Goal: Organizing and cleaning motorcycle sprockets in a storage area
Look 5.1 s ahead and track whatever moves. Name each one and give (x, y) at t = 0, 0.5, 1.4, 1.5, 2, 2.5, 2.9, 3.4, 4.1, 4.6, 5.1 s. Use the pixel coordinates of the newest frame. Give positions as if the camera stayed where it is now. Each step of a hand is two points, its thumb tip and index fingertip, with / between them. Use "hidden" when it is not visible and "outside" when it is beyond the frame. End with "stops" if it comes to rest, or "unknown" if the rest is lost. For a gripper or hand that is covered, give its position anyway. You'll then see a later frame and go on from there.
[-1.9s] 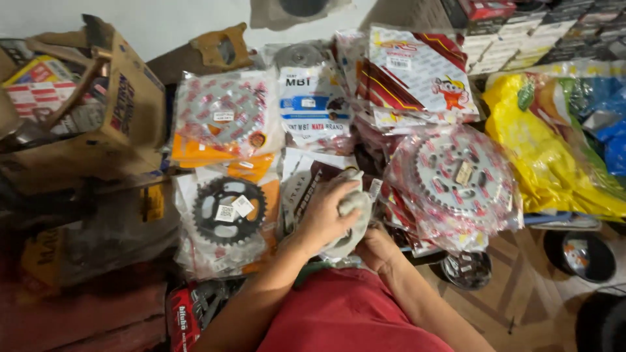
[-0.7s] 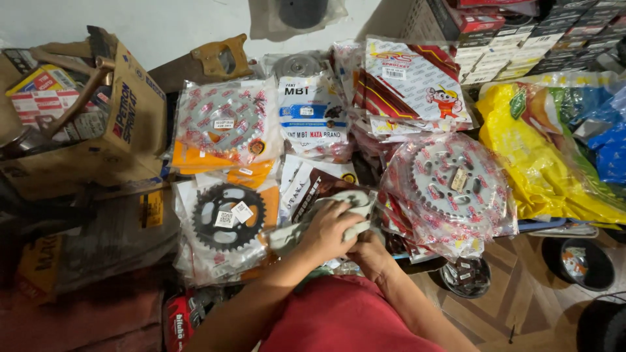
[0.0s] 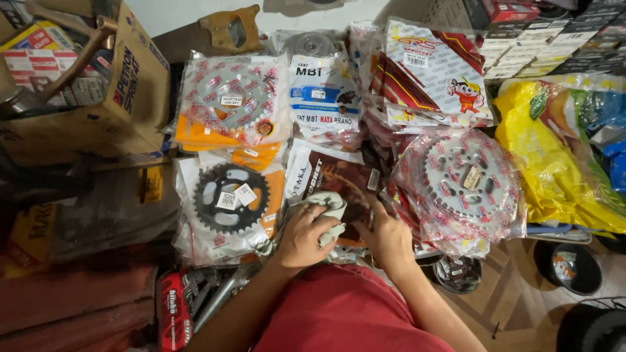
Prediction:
pale cleaning rag: (323, 215) (320, 219) (320, 216) (320, 214) (329, 221) (335, 212) (325, 206) (330, 210) (340, 203) (331, 204) (324, 203)
white and blue MBT sprocket packet: (322, 95) (322, 95) (326, 94) (324, 94) (331, 140) (338, 181) (336, 197) (345, 207) (334, 192) (327, 193) (327, 193)
white and blue MBT sprocket packet: hidden hidden hidden hidden (334, 95) (334, 95) (334, 95) (334, 95) (334, 95) (323, 101) (323, 103)
left hand: (335, 237)/(340, 223) (338, 243)/(338, 229) (337, 243)/(338, 223) (335, 241)/(337, 223) (338, 244)/(341, 229) (343, 218)/(346, 199) (338, 229)/(346, 200) (353, 190)/(355, 167) (354, 225)/(364, 195) (349, 228)/(354, 200) (349, 234)/(346, 204)
right hand: (357, 227)/(370, 203) (357, 134)/(367, 136) (357, 128)/(354, 133) (356, 121)/(348, 137) (360, 168)/(361, 172) (365, 205)/(373, 211) (364, 228)/(370, 226) (368, 228)/(369, 234) (370, 218)/(378, 214) (348, 135)/(348, 137) (350, 127)/(350, 130)

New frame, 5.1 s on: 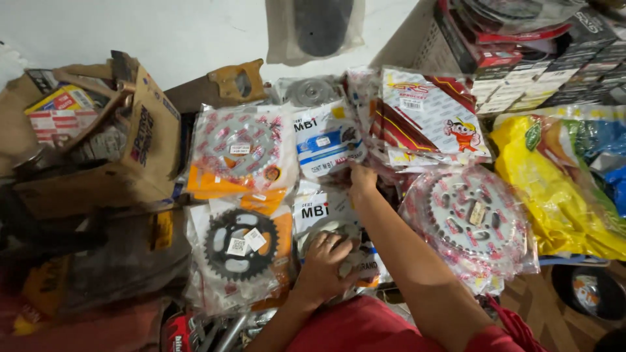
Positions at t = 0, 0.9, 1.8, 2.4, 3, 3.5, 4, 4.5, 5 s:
pale cleaning rag: (333, 242) (331, 273) (319, 233) (370, 214) (328, 222) (321, 220) (321, 219) (321, 222) (317, 218)
white and blue MBT sprocket packet: (326, 140) (346, 197) (347, 229) (346, 225) (344, 232) stops
silver sprocket in clear red-printed bag: hidden (340, 143) (340, 143) (340, 143) (340, 143) (332, 145) (334, 146) (332, 147) (334, 166)
left hand: (359, 273)/(354, 243) (342, 276)/(353, 247) (331, 229)/(330, 201) (383, 227)/(384, 207) (341, 253)/(347, 221) (336, 251)/(340, 222) stops
right hand: (352, 161)/(353, 163) (367, 221)/(376, 223) (363, 263)/(364, 264) (364, 261)/(365, 260) (374, 238)/(374, 237) (357, 175)/(363, 175) (360, 178)/(364, 177) (356, 170)/(368, 172) (353, 182)/(354, 183)

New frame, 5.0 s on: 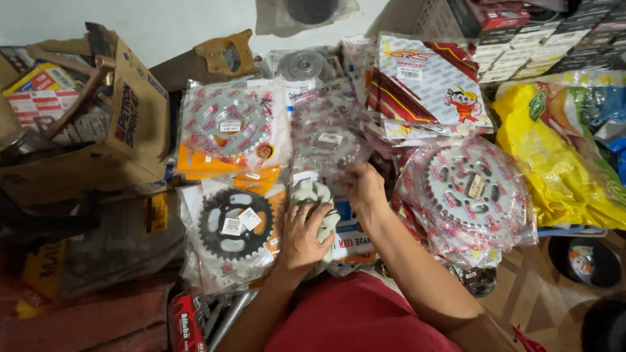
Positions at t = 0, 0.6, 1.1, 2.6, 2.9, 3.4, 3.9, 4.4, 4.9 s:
pale cleaning rag: (313, 202) (346, 219) (328, 223) (329, 217) (330, 213) stops
silver sprocket in clear red-printed bag: (330, 149) (349, 216) (346, 218) (337, 219) stops
left hand: (331, 232)/(332, 205) (367, 226)/(371, 201) (340, 233)/(348, 209) (348, 236)/(351, 209) (348, 233)/(350, 205) (344, 232)/(350, 210) stops
right hand: (350, 164)/(351, 165) (369, 249)/(380, 239) (368, 240)/(374, 230) (360, 180)/(365, 164) (364, 157)/(369, 159) (367, 150)/(367, 142) (361, 149)/(369, 154) (365, 157)/(368, 156) (359, 156)/(371, 158)

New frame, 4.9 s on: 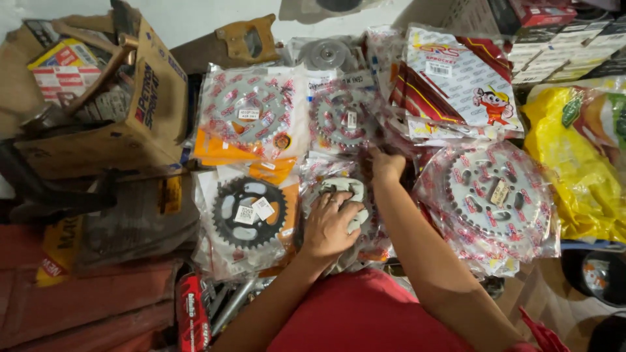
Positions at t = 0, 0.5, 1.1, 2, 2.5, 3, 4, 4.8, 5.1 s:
pale cleaning rag: (342, 200) (342, 201) (339, 210) (361, 210) (358, 203) (355, 217) (331, 206) (324, 204) (324, 208)
silver sprocket in clear red-printed bag: (345, 118) (344, 119) (349, 124) (354, 209) (355, 209) (352, 204) (344, 199) stops
left hand: (356, 228)/(361, 207) (354, 226)/(359, 205) (355, 220)/(357, 203) (368, 245)/(382, 215) (378, 192)/(383, 170) (361, 246)/(373, 220) (365, 243)/(347, 209) (354, 239)/(342, 210) (334, 233)/(343, 214)
right hand: (373, 148)/(385, 151) (376, 140)/(390, 148) (371, 147)/(376, 151) (380, 244)/(392, 232) (380, 242)/(390, 231) (381, 246)/(386, 228) (365, 138)/(371, 140) (362, 127)/(359, 130) (357, 130)/(352, 129)

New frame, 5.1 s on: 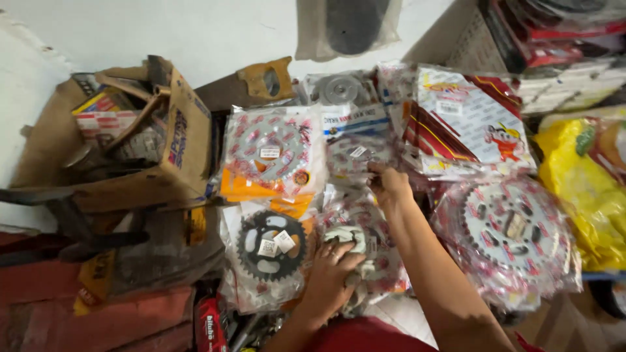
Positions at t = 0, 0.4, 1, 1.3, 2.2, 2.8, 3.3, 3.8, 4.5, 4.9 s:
pale cleaning rag: (344, 249) (340, 297) (354, 246) (389, 241) (370, 229) (373, 237) (377, 246) (338, 303) (356, 238) (415, 266)
silver sprocket in clear red-printed bag: (359, 156) (386, 226) (384, 244) (377, 233) (369, 236) (369, 236) (369, 236) hidden hidden hidden
white and blue MBT sprocket packet: (356, 132) (356, 132) (356, 132) (356, 132) (372, 141) (366, 140) (374, 141) (392, 241) (388, 244) (381, 233)
left hand: (355, 276)/(364, 257) (342, 306)/(354, 291) (364, 249)/(377, 212) (402, 247)/(423, 218) (379, 282)/(392, 244) (386, 285)/(387, 250) (377, 293)/(394, 255) (330, 323)/(358, 294) (374, 238)/(388, 212) (417, 280)/(440, 273)
right hand: (375, 166)/(370, 165) (419, 250)/(420, 252) (403, 278)/(404, 294) (400, 274)/(402, 287) (403, 168)/(410, 170) (386, 158)/(388, 160) (384, 152)/(384, 153) (424, 263)/(429, 258) (417, 284)/(429, 287) (442, 287)/(444, 281)

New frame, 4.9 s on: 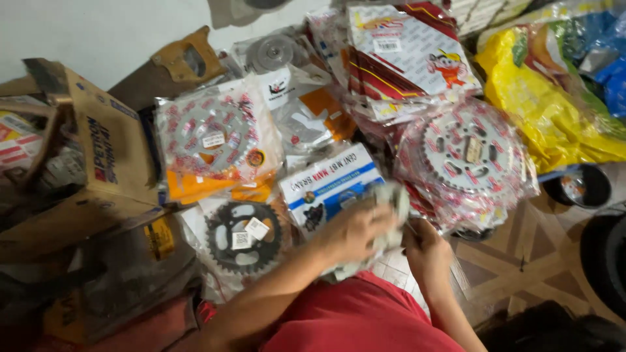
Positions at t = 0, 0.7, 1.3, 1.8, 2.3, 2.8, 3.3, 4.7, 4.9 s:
pale cleaning rag: (377, 223) (342, 236) (345, 232) (330, 282) (343, 220) (328, 203) (353, 192) (313, 193) (305, 196)
white and blue MBT sprocket packet: (337, 200) (319, 203) (319, 203) hidden hidden hidden hidden hidden hidden
white and orange KC sprocket packet: (305, 110) (299, 103) (289, 113) (348, 194) (340, 206) (349, 198) (344, 197) (314, 208) (314, 208)
left hand: (381, 234)/(400, 222) (343, 262)/(357, 227) (342, 250)/(356, 233) (321, 299)/(347, 271) (346, 237)/(355, 216) (350, 168)/(345, 153) (374, 167)/(372, 153) (336, 227)/(335, 193) (336, 229)/(334, 193)
right hand: (407, 233)/(408, 226) (329, 114)/(336, 124) (332, 124)/(326, 123) (392, 226)/(384, 226) (380, 245)/(386, 248) (378, 241)/(394, 210) (382, 244)/(391, 210) (326, 136)/(338, 136) (336, 132)/(348, 141)

